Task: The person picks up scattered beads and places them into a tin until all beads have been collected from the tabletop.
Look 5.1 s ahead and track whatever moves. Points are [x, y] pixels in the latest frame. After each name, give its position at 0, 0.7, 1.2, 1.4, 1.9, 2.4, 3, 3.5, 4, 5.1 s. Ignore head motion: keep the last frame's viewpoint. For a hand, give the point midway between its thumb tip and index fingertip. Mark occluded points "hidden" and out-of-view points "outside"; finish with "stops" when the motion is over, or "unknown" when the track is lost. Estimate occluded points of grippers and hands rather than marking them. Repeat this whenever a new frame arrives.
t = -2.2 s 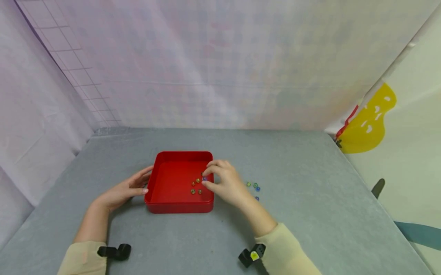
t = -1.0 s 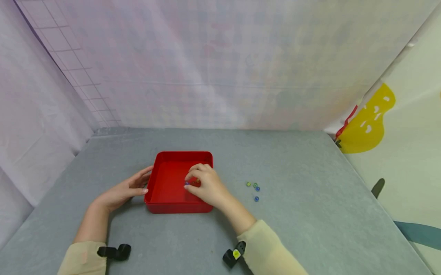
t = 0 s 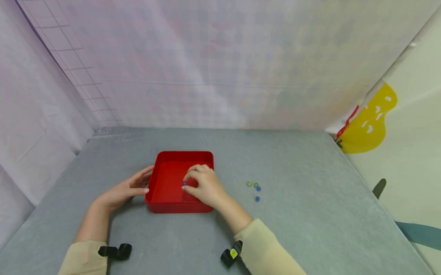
blue glass bead: [185, 183] hidden hidden hidden [194, 185] stops
right hand: [191, 184] [192, 183] [198, 180] [202, 180] [210, 179] [218, 180] [228, 182] [239, 182] [247, 182] [262, 182]

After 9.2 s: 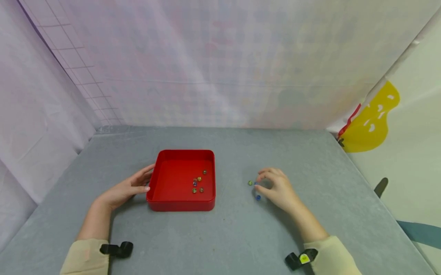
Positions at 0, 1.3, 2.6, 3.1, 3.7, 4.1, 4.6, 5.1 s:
blue glass bead: [256, 183] [240, 182] [218, 181] [208, 181] [195, 183] [190, 183] [187, 183] [187, 183]
right hand: [262, 183] [245, 183] [223, 181] [214, 180] [203, 183] [198, 184] [194, 183] [194, 184]

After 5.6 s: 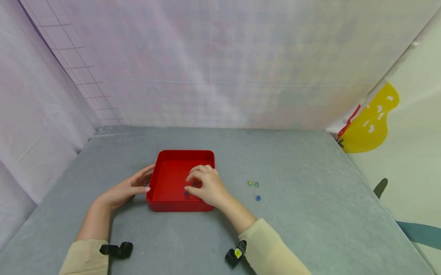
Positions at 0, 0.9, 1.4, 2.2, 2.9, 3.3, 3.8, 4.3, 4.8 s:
right hand: [193, 184] [196, 183] [200, 183] [211, 182] [220, 182] [225, 181] [234, 180] [243, 181] [250, 179]

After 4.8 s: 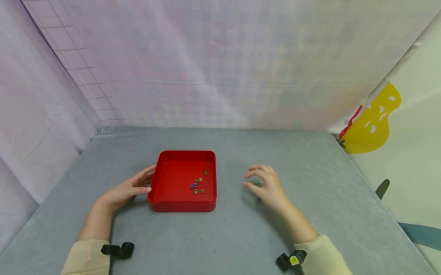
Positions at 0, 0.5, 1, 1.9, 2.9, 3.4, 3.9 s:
right hand: [251, 180] [258, 177] [261, 179] [262, 182] stops

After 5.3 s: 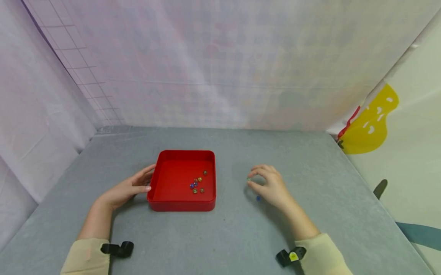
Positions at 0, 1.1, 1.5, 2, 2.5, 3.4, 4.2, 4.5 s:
green glass bead: [249, 180] [234, 180] [229, 181] [218, 180] [209, 181] [195, 186] [192, 188] [193, 197]
right hand: [254, 179] [239, 180] [234, 180] [224, 180] [215, 181] [201, 186] stops

